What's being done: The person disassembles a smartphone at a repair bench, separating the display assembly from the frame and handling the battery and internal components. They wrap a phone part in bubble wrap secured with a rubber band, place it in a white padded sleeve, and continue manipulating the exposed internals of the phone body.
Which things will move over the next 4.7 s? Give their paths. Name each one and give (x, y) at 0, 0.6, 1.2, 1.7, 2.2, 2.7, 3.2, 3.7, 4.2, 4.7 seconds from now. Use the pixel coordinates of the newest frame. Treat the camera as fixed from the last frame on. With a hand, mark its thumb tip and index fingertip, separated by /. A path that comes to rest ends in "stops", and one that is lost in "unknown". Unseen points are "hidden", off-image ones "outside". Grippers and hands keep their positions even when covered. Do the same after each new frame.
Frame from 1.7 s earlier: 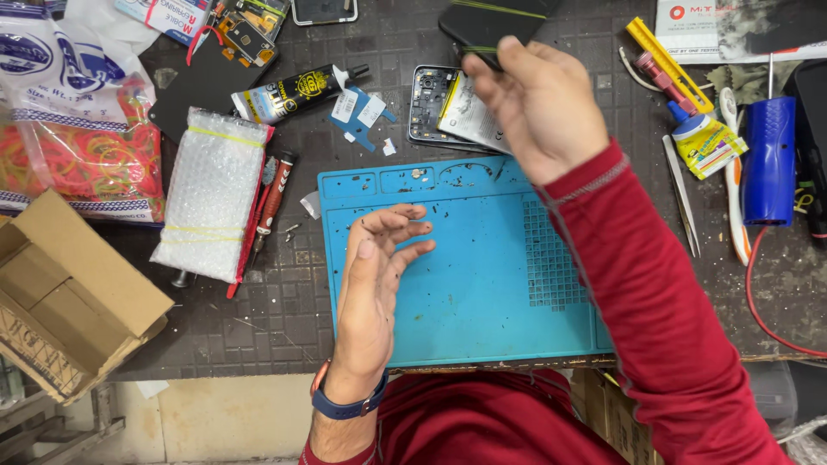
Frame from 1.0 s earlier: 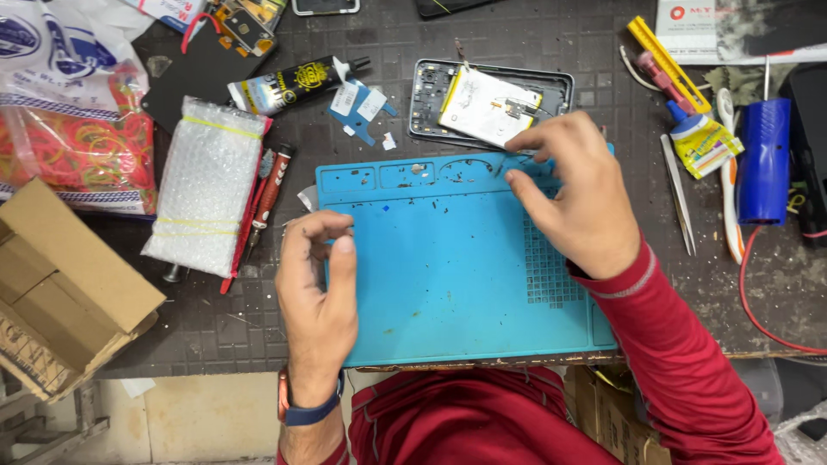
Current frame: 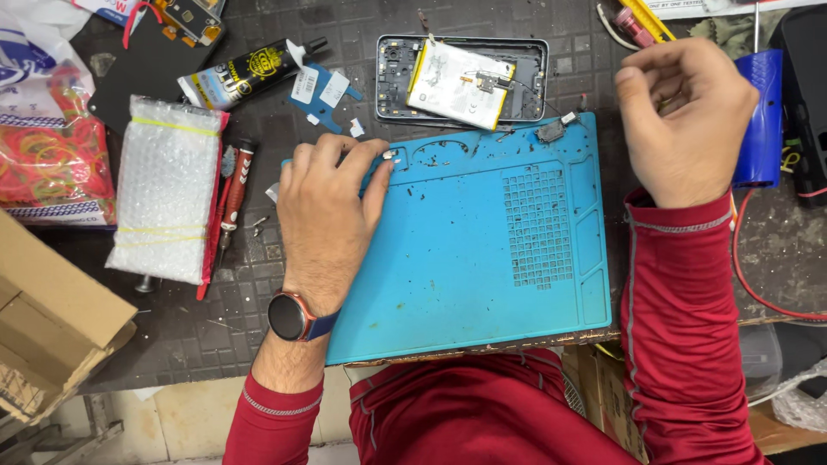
small black phone component: (552, 130) (552, 130) (552, 130) (552, 130) (552, 130) (552, 130) (556, 131) (470, 164) (429, 155) (410, 166)
tiny round metal phone part: (388, 155) (391, 158) hidden hidden (405, 145) (430, 177) (409, 156) (374, 140) (363, 134) (345, 126)
left hand: (386, 167)/(380, 148) (384, 158)/(379, 151) (426, 155)/(422, 153) (410, 148)/(410, 147) (401, 156)/(396, 149) (425, 186)/(419, 178) (406, 166)/(397, 161) (372, 147)/(363, 143) (362, 141)/(353, 137) (342, 136)/(336, 136)
right hand: (631, 70)/(635, 70) (628, 66)/(634, 65) (624, 75)/(624, 77) (627, 71)/(625, 74) (625, 73)/(624, 76) (617, 77)/(618, 81) (575, 136)/(583, 120) (498, 156)/(499, 144) (460, 151)/(457, 141) (439, 153)/(439, 147)

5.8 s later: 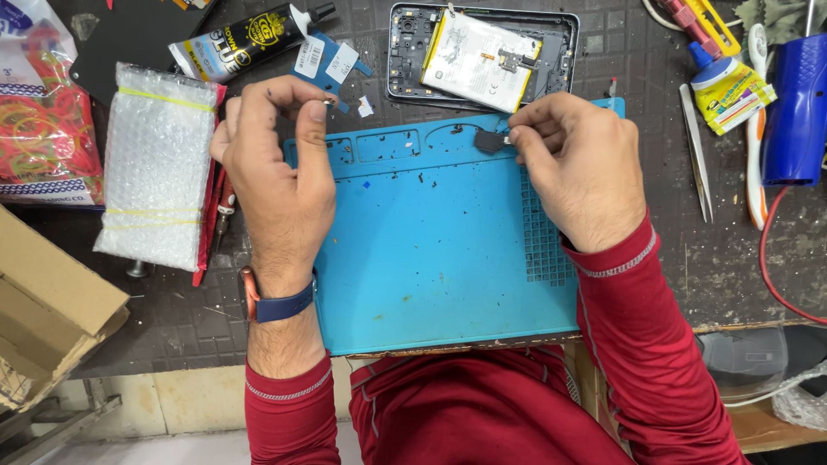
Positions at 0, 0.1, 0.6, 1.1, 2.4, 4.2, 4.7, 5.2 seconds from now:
open phone frame with loose battery: (483, 58) (483, 58) (483, 58) (483, 58) (483, 58) (483, 58) (477, 56) (488, 16)
small black phone component: (488, 141) (467, 147) (359, 162) (421, 119) (542, 43) hidden hidden hidden
tiny round metal phone part: (328, 103) (323, 101) (314, 97) (308, 97) hidden (465, 25) stops
white bubble wrap sleeve: (159, 167) (159, 167) (159, 167) (159, 167) (159, 167) (159, 167) (159, 167) (166, 142)
red padded pouch: (212, 183) (212, 183) (212, 183) (212, 183) (212, 183) (212, 183) (212, 183) (218, 149)
left hand: (319, 100)/(320, 111) (314, 99)/(314, 114) (306, 94)/(304, 112) (302, 94)/(298, 111) (388, 114)/(379, 109) outside (328, 237)/(278, 204) (232, 201)/(115, 147)
right hand: (516, 127)/(514, 124) (493, 132)/(491, 127) (382, 146)/(382, 136) (455, 104)/(452, 95) (568, 57)/(572, 51) unknown

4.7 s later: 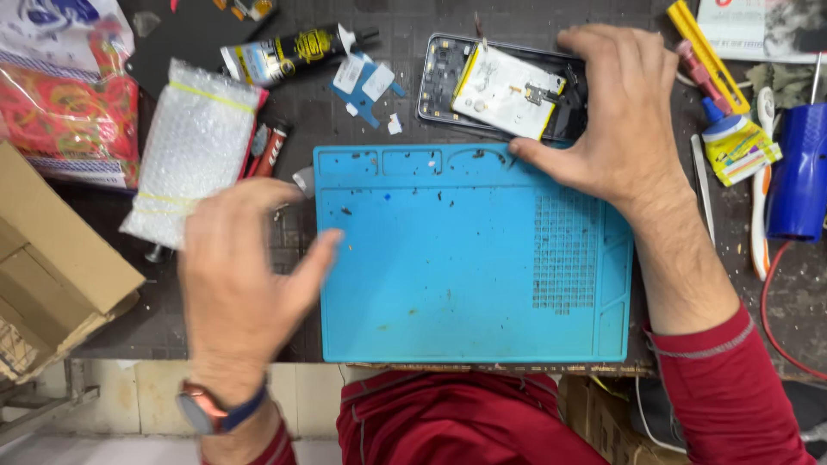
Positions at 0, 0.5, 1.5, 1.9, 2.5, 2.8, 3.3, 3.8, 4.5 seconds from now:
open phone frame with loose battery: (504, 89) (517, 55) stops
white bubble wrap sleeve: (191, 152) (200, 136) (497, 207) (488, 198) (491, 212) (495, 210) (491, 199) (489, 193) (517, 209)
red padded pouch: (255, 136) (247, 149) (557, 152) (519, 136) (505, 141) (510, 138) (503, 126) (489, 121) (525, 131)
yellow rubber band: (211, 96) (211, 96) (549, 203) (523, 182) (510, 171) (520, 168) (520, 152) (511, 148) (559, 175)
left hand: (342, 243)/(300, 205) (252, 199)/(152, 136) (472, 260)/(501, 148) (473, 251)/(470, 154) (492, 256)/(468, 167) (493, 257)/(468, 164) (497, 243)/(465, 172) (503, 237)/(457, 162) (530, 270)/(463, 186)
right hand: (520, 146)/(568, 50) (541, 101)/(589, 41) (588, 126)/(573, 104) (564, 164)/(566, 142) (516, 200)/(536, 196) (545, 182)/(552, 183) (549, 177)/(567, 161) (534, 169)/(550, 152) (633, 158)/(615, 186)

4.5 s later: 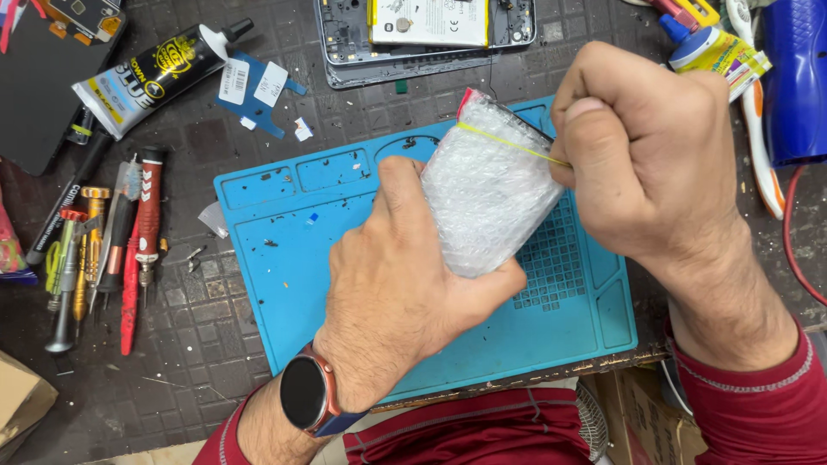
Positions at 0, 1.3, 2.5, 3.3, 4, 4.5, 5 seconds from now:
white bubble wrap sleeve: (476, 196) (454, 228) (448, 235) (450, 227) (378, 180) (383, 186) (356, 186)
red padded pouch: (465, 103) (489, 150) (468, 162) (474, 158) (325, 80) (323, 180) (287, 182)
yellow rubber band: (514, 146) (486, 103) (430, 173) (614, 36) (599, 50) stops
yellow rubber band: (127, 282) (127, 282) (127, 282) (298, 272) (437, 265) stops
left hand: (509, 261)/(412, 182) (465, 280)/(448, 161) (418, 184)/(404, 183) (454, 280)/(422, 170) (404, 184)/(434, 139) (391, 189)/(416, 157) (367, 182)/(393, 161)
right hand: (594, 106)/(581, 145) (593, 106)/(517, 39) (491, 202)/(502, 167) (626, 53)/(649, 43) (482, 194)/(480, 180) (473, 282)/(435, 257) (470, 346)/(441, 334)

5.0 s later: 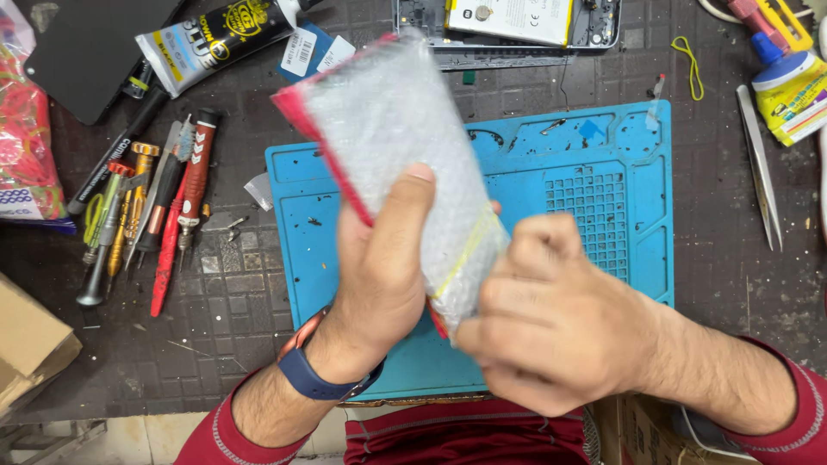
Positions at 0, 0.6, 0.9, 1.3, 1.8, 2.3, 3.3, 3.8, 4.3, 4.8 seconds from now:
white bubble wrap sleeve: (403, 174) (318, 153) (303, 153) (324, 132) (344, 144) (358, 155) (509, 250) (527, 249) (519, 185) (464, 190)
red padded pouch: (333, 161) (156, 161) (377, 264) (368, 238) (378, 252) (287, 230) (429, 206) (416, 244) (395, 284) (460, 282)
yellow rubber band: (463, 261) (495, 255) (564, 255) (567, 121) (654, 150) (570, 193) (792, 34) (739, 44) stops
left hand: (416, 172)/(442, 154) (258, 136)/(334, 88) (232, 153)/(302, 87) (262, 146)/(313, 111) (292, 163)/(312, 144) (331, 178)/(319, 145) (504, 233)/(503, 177) (466, 207)/(437, 183) (411, 233)/(435, 197) (473, 251)/(441, 101)
right hand: (495, 350)/(470, 335) (657, 347)/(693, 324) (782, 356)/(788, 302) (620, 190)/(632, 204) (624, 139)/(643, 114) (588, 231)/(580, 207) (722, 64)/(731, 38) (607, 168)/(594, 127) (649, 133)/(645, 76) (560, 185)/(556, 134)

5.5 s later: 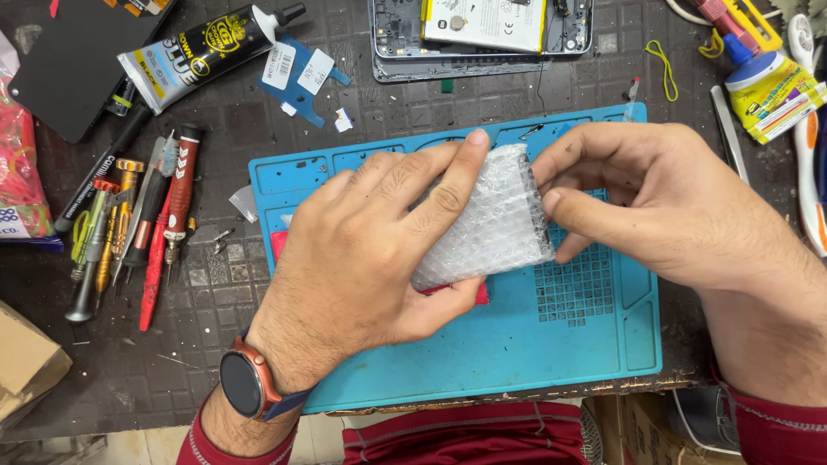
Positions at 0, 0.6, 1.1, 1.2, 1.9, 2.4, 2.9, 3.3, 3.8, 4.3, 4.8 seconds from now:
white bubble wrap sleeve: (459, 226) (459, 229) (556, 149) (640, 119) (714, 65) (764, 21) stops
red padded pouch: (446, 287) (446, 287) (446, 287) (446, 287) (437, 262) (443, 234) (447, 242) (458, 247) (463, 243) (439, 230) (398, 205)
phone body with battery and copper-shielded board: hidden hidden hidden hidden hidden hidden hidden hidden (547, 196) (584, 150) (654, 102)
left hand: (470, 281)/(481, 133) (473, 280)/(487, 144) (474, 318)/(458, 128) (459, 325)/(453, 141) (440, 306)/(468, 201) (459, 284)/(473, 157) (471, 278)/(485, 169) (476, 288)/(493, 172) (473, 286)/(471, 165) (464, 277)/(450, 144) (423, 255)/(393, 115)
right hand: (549, 207)/(529, 188) (548, 218)/(534, 196) (688, 99)/(674, 86) (745, 48)/(727, 64) (742, 68)/(741, 63) (527, 228)/(518, 219) (515, 240)/(509, 225) (505, 238)/(512, 244) (582, 181)/(585, 188) (651, 101)/(646, 87) (772, 36)/outside

